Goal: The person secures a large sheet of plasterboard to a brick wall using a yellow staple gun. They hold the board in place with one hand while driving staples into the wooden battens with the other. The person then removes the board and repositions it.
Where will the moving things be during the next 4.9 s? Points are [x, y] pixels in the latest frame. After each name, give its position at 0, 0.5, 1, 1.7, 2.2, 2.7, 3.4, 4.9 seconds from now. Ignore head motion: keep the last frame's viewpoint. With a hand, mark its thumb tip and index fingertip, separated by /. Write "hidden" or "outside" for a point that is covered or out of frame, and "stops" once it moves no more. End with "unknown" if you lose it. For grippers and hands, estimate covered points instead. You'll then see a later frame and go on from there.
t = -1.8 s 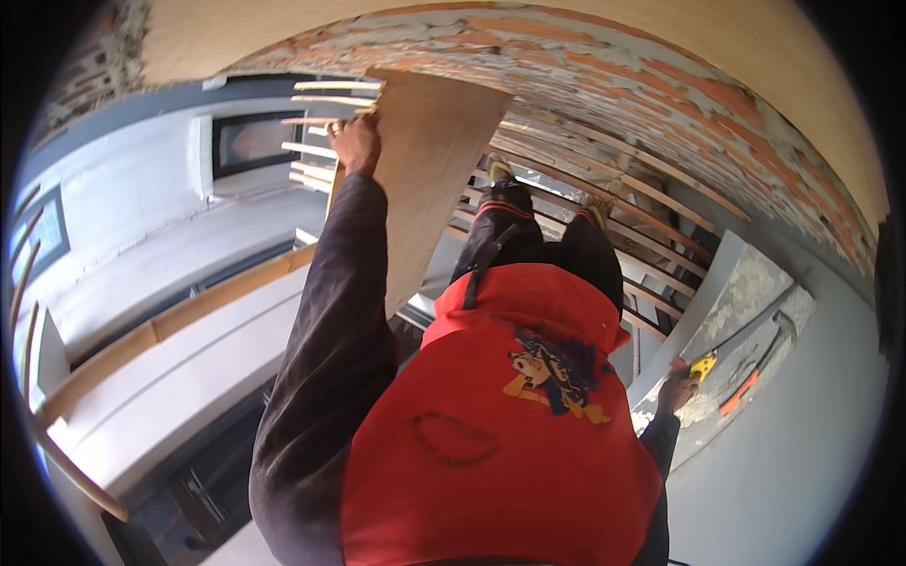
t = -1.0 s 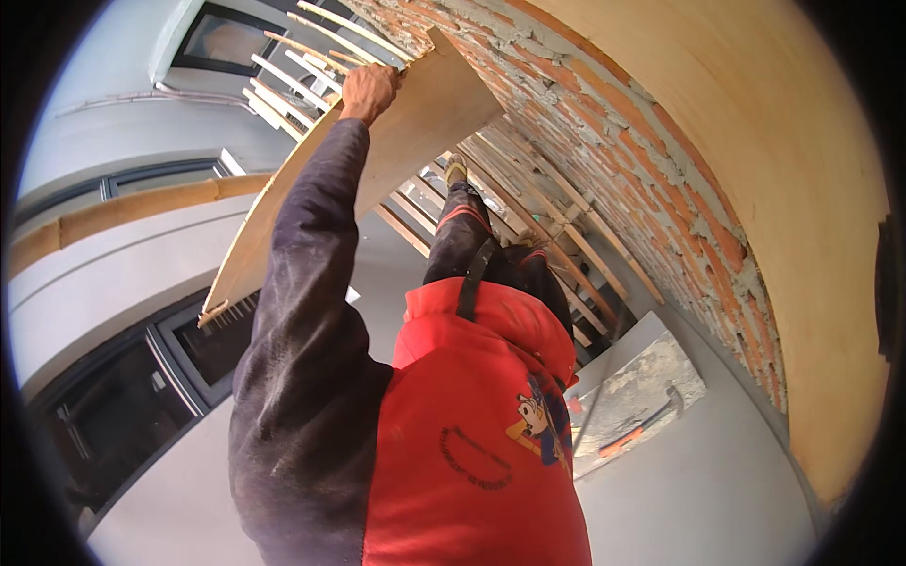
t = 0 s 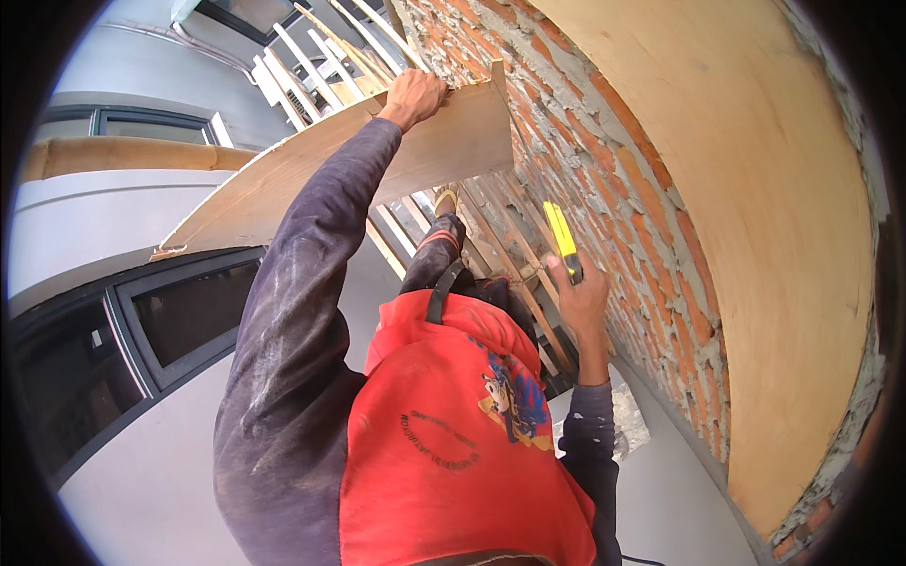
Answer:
large plywood sheet: [396, 158] [336, 167] [348, 177] [348, 170] [347, 176] [345, 167] [345, 165] [338, 147]
yellow-handled hand saw: [552, 212] [537, 196] [526, 164] [536, 191] [521, 175] [524, 178] [521, 185] [547, 188]
left hand: [444, 99]/[428, 97] [476, 87]/[463, 82] [481, 97]/[471, 96] [485, 97]/[472, 95] [485, 100]/[471, 99] [474, 94]/[467, 93] [481, 98]/[472, 99] [462, 78]/[449, 79]
right hand: [553, 261]/[567, 263] [536, 238]/[550, 240] [525, 204]/[540, 209] [533, 234]/[544, 240] [520, 219]/[531, 226] [523, 234]/[536, 239] [519, 235]/[533, 234] [541, 240]/[553, 247]

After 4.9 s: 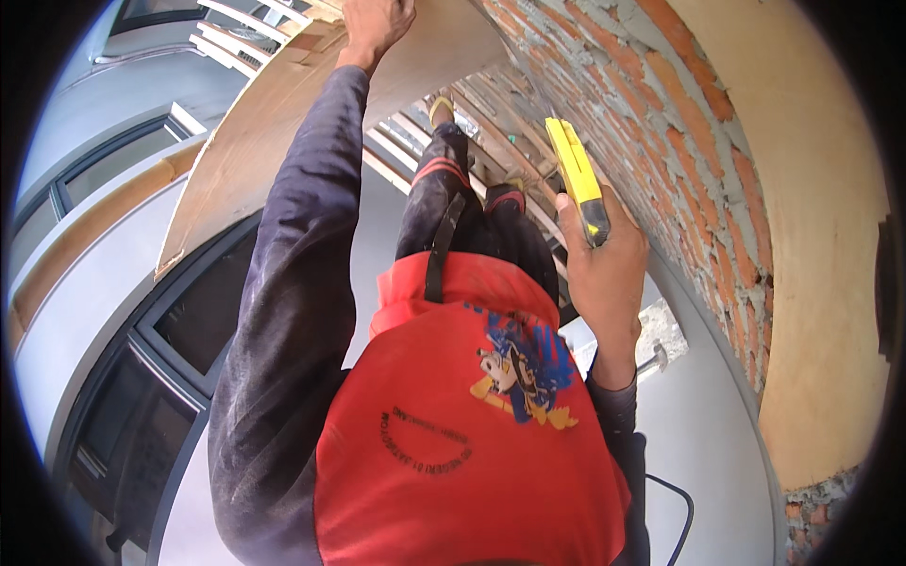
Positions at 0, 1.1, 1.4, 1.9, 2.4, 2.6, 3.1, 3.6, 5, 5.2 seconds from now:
yellow-handled hand saw: [559, 127] [497, 118] [490, 76] [517, 101] [483, 61] [513, 122] [482, 58] [516, 144] [482, 81] [493, 71]
left hand: outside [420, 5]/[399, 12] outside outside outside outside outside outside outside outside/[417, 1]
right hand: [561, 206]/[577, 205] [522, 206]/[541, 143] [496, 143]/[523, 82] [521, 151]/[541, 90] [505, 124]/[522, 69] [522, 176]/[539, 111] [490, 114]/[506, 63] [524, 211]/[544, 143] [490, 137]/[509, 87] [499, 123]/[517, 81]

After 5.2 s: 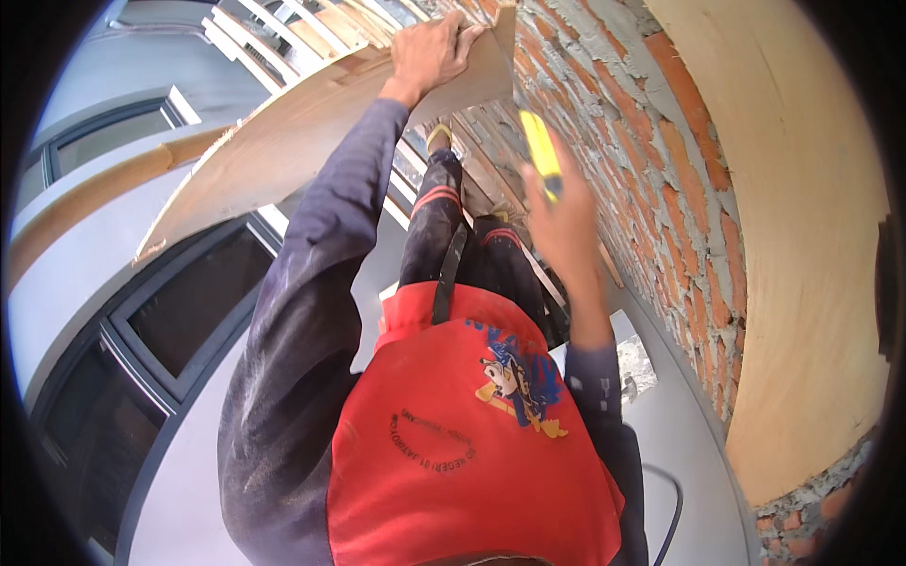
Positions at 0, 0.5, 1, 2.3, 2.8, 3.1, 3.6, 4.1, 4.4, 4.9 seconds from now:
large plywood sheet: [314, 132] [303, 127] [302, 113] [310, 115] [306, 120] [310, 124] [311, 121] [307, 117] stops
yellow-handled hand saw: [531, 122] [518, 122] [544, 199] [539, 143] [533, 124] [534, 122] [511, 85] [534, 137] [531, 143] [548, 155]
left hand: [481, 30]/[456, 32] [462, 16]/[435, 19] [457, 5]/[435, 7] [465, 20]/[443, 23] [470, 18]/[443, 21] [473, 31]/[448, 35] [472, 17]/[447, 21] [472, 14]/[448, 16] [456, 1]/[434, 8] [464, 8]/[439, 13]
right hand: [531, 172]/[550, 133] [521, 188]/[544, 142] [542, 255]/[565, 206] [536, 213]/[563, 165] [521, 169]/[550, 127] [525, 160]/[548, 119] [506, 132]/[532, 100] [521, 171]/[548, 131] [527, 197]/[557, 154] [533, 194]/[558, 153]

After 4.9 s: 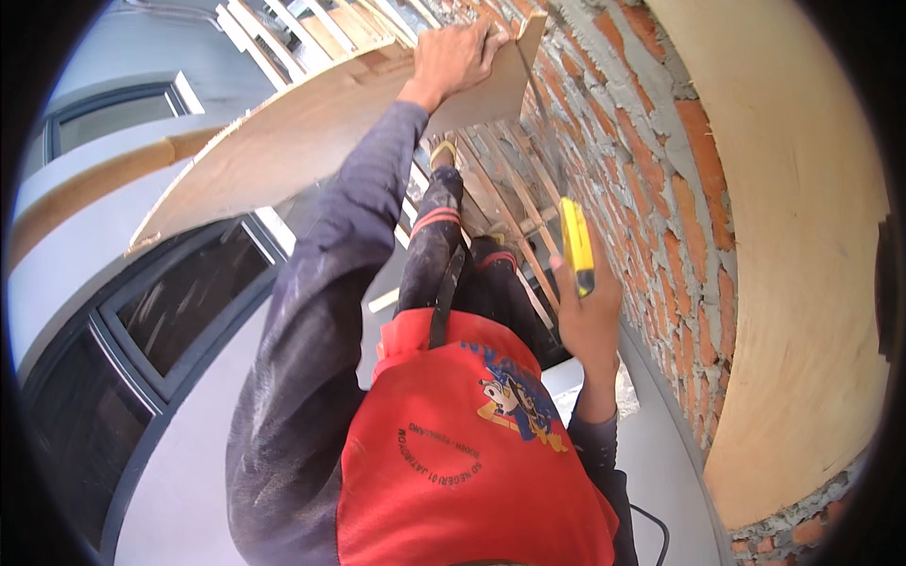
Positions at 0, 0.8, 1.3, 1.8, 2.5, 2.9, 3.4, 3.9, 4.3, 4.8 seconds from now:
large plywood sheet: [326, 127] [315, 151] [316, 148] [321, 149] [318, 148] [323, 158] [331, 156] [327, 155] [339, 150] [315, 126]
yellow-handled hand saw: [571, 208] [585, 268] [581, 237] [558, 239] [555, 234] [551, 212] [542, 176] [547, 170] [549, 145] [545, 199]
left hand: [506, 39]/[480, 39] [484, 54]/[483, 41] [496, 59]/[475, 54] [496, 52]/[477, 46] [496, 54]/[473, 48] [505, 64]/[485, 57] [505, 72]/[496, 57] [508, 77]/[491, 67] [509, 87]/[499, 76] [492, 54]/[479, 43]
right hand: [552, 244]/[579, 206] [570, 329]/[601, 289] [569, 301]/[601, 255] [543, 286]/[576, 242] [540, 285]/[575, 242] [542, 262]/[573, 220] [534, 227]/[567, 186] [535, 220]/[574, 177] [536, 192]/[564, 156] [539, 257]/[566, 212]

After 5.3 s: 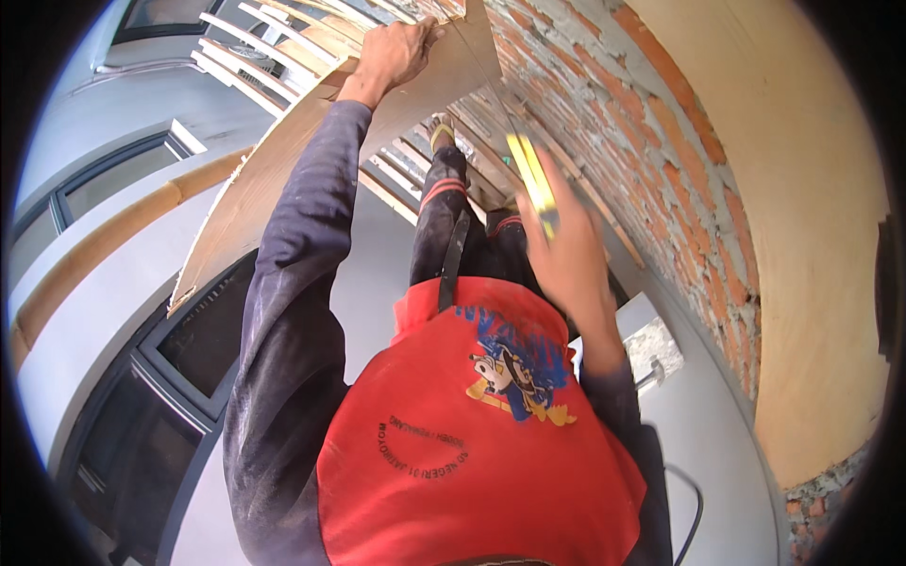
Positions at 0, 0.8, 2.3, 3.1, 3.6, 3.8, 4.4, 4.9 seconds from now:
large plywood sheet: [294, 144] [288, 128] [282, 130] [286, 145] [289, 141] [257, 146] [290, 148] [291, 148]
yellow-handled hand saw: [518, 144] [514, 155] [508, 137] [493, 163] [490, 131] [475, 123] [497, 109] [496, 123]
left hand: [431, 29]/[422, 21] [421, 16]/[404, 16] [414, 16]/[401, 16] [426, 32]/[413, 25] [414, 25]/[412, 11] [318, 19]/[306, 10] [410, 3]/outside [423, 11]/[409, 4]
right hand: [514, 185]/[529, 139] [520, 209]/[539, 151] [510, 195]/[529, 144] [499, 219]/[526, 157] [482, 188]/[522, 132] [466, 177]/[507, 122] [505, 150]/[526, 115] [503, 160]/[522, 122]

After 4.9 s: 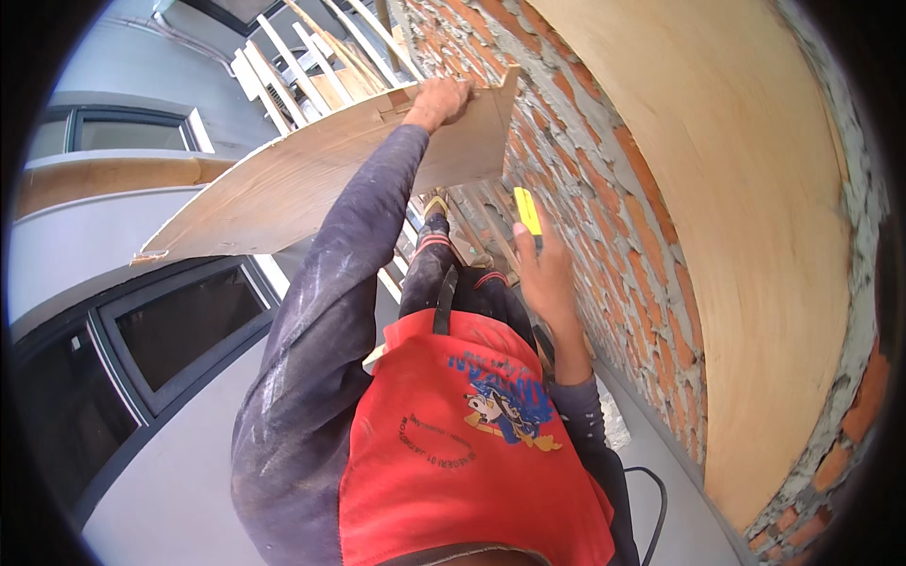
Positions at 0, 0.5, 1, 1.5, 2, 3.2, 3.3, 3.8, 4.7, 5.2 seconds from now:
large plywood sheet: [328, 170] [326, 167] [333, 162] [328, 145] [336, 141] [335, 142] [330, 139] [327, 154] [331, 156] [334, 154]
yellow-handled hand saw: [522, 195] [524, 183] [528, 170] [515, 163] [520, 154] [521, 217] [524, 212] [532, 201] [513, 176] [510, 158]
left hand: [475, 95]/[465, 85] [474, 92]/[468, 82] [478, 96]/[472, 85] [473, 86]/[464, 73] [475, 83]/[466, 72] [462, 80]/[454, 78] [464, 77]/[455, 73] [470, 86]/[463, 73] [473, 93]/[469, 82] [478, 93]/[470, 82]
right hand: [524, 221]/[539, 199] [527, 213]/[539, 195] [524, 195]/[536, 178] [520, 201]/[533, 180] [522, 183]/[536, 164] [529, 251]/[542, 221] [522, 249]/[538, 219] [526, 213]/[539, 188] [515, 203]/[528, 180] [514, 189]/[530, 171]

